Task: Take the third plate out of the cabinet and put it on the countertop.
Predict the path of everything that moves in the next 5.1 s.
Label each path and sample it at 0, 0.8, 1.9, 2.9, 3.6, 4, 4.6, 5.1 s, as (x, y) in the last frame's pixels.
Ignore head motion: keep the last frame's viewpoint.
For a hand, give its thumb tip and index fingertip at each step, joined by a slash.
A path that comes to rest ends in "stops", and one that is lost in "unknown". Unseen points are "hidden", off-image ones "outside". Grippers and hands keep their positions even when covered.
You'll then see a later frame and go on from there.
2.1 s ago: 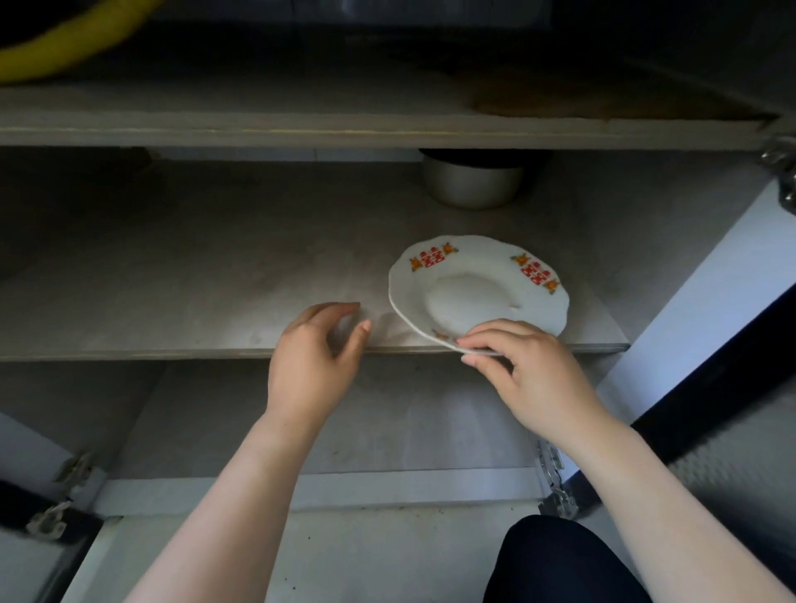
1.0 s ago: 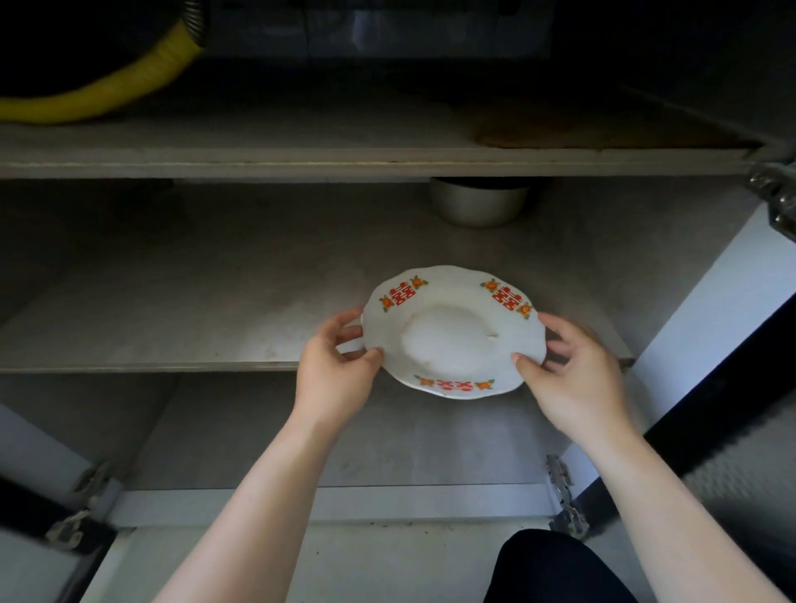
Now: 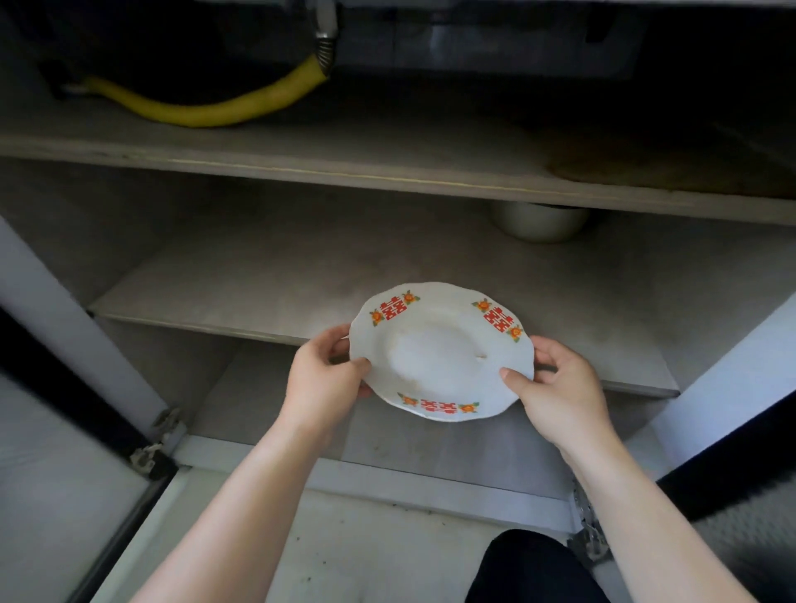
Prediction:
white scalloped plate with red and orange pattern: (442, 352) (187, 404) hidden hidden hidden hidden hidden hidden
left hand: (363, 364)/(361, 326) (78, 476)/(54, 413) unknown
right hand: (503, 371)/(511, 350) (285, 395)/(283, 352) unknown

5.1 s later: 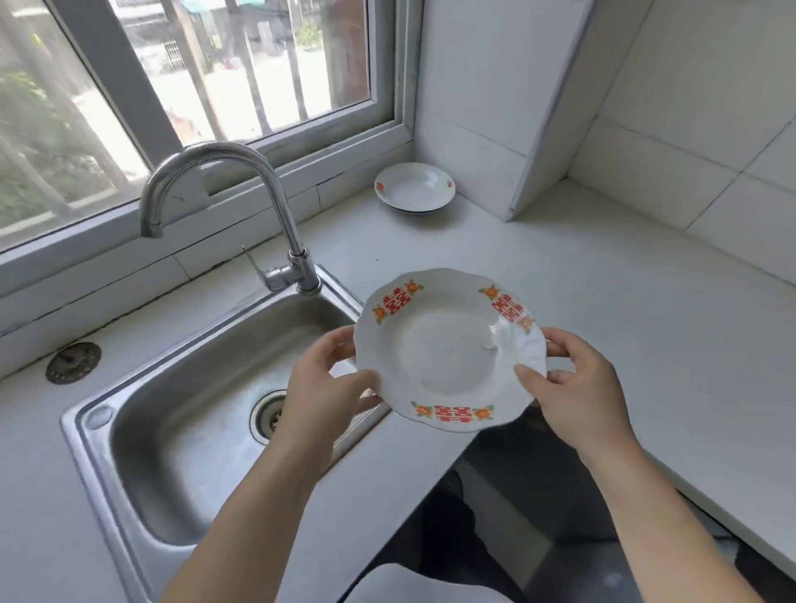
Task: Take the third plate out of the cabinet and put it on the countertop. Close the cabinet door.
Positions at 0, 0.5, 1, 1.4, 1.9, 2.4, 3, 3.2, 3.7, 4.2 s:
white scalloped plate with red and orange pattern: (450, 349) (447, 221) (443, 178) (431, 181) (423, 188) (420, 185) stops
left hand: (380, 382)/(373, 327) (402, 238)/(388, 202) (410, 189)/(397, 169) (402, 194)/(388, 183) (396, 202)/(385, 190) (389, 192)/(381, 181) (390, 194)/(378, 190) (398, 194)/(382, 191) (436, 209)/(424, 206) (448, 270)/(441, 258)
right hand: (515, 366)/(530, 332) (494, 235)/(497, 213) (476, 187)/(479, 174) (461, 184)/(464, 171) (452, 190)/(453, 178) (447, 189)/(451, 177) (445, 189)/(449, 178) (449, 190)/(455, 185) (474, 212)/(475, 209) (503, 291)/(509, 276)

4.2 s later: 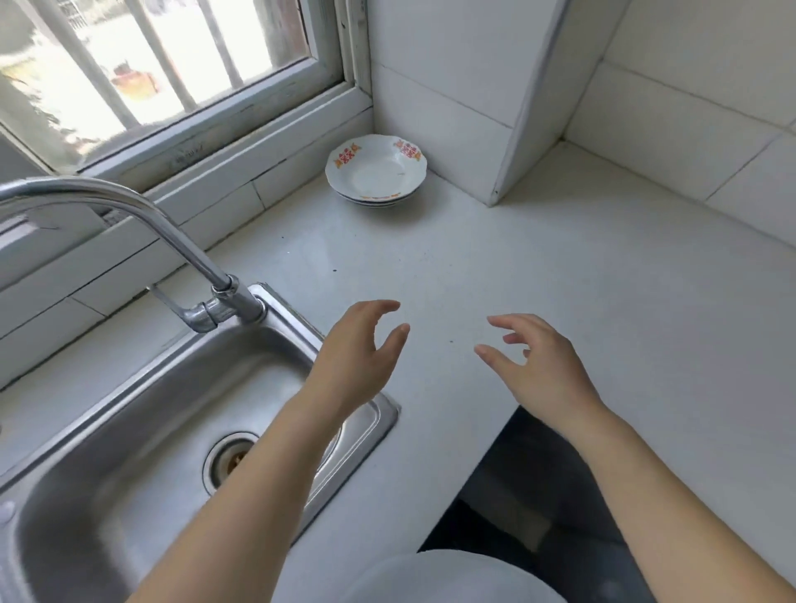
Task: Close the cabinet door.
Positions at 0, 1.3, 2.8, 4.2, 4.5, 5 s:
left hand: (403, 321)/(397, 298) outside outside outside outside outside
right hand: (478, 344)/(486, 316) outside outside outside outside outside

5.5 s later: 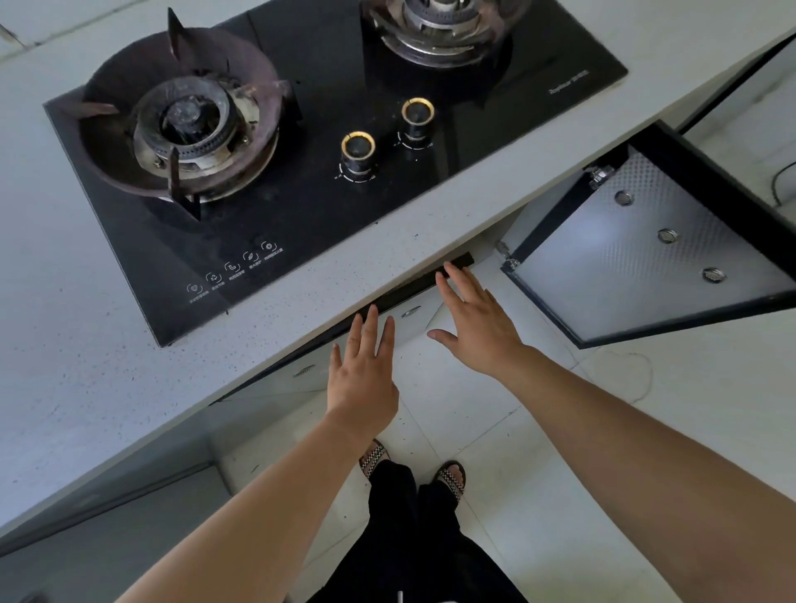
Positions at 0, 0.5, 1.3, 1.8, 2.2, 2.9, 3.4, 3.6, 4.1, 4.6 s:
gray cabinet door with black frame: (647, 249) (647, 249) (647, 249) (644, 249) (623, 258) (606, 255) (603, 250) (602, 249) (594, 248) (574, 269)
left hand: (387, 375)/(386, 311) (512, 343)/(512, 300) outside outside outside/(771, 209) outside/(774, 215) outside/(758, 239) outside/(761, 240) (779, 270)/(745, 252) (711, 295)/(686, 283)
right hand: (428, 327)/(439, 268) (590, 359)/(606, 324) outside outside outside outside outside outside outside/(782, 183) (697, 220)/(671, 219)

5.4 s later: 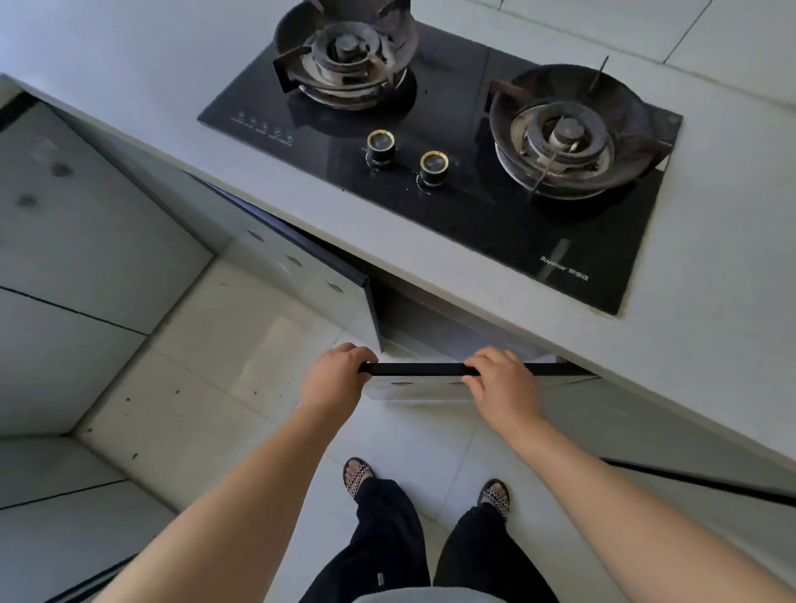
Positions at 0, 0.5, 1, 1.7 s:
gray cabinet door with black frame: (463, 379) (456, 362) (463, 340) (440, 327)
left hand: (364, 368)/(373, 358) (364, 339)/(368, 334) (383, 325)/(386, 310) (354, 326)/(383, 293)
right hand: (466, 373)/(466, 361) (446, 351)/(449, 341) (454, 336)/(453, 329) (456, 325)/(462, 323)

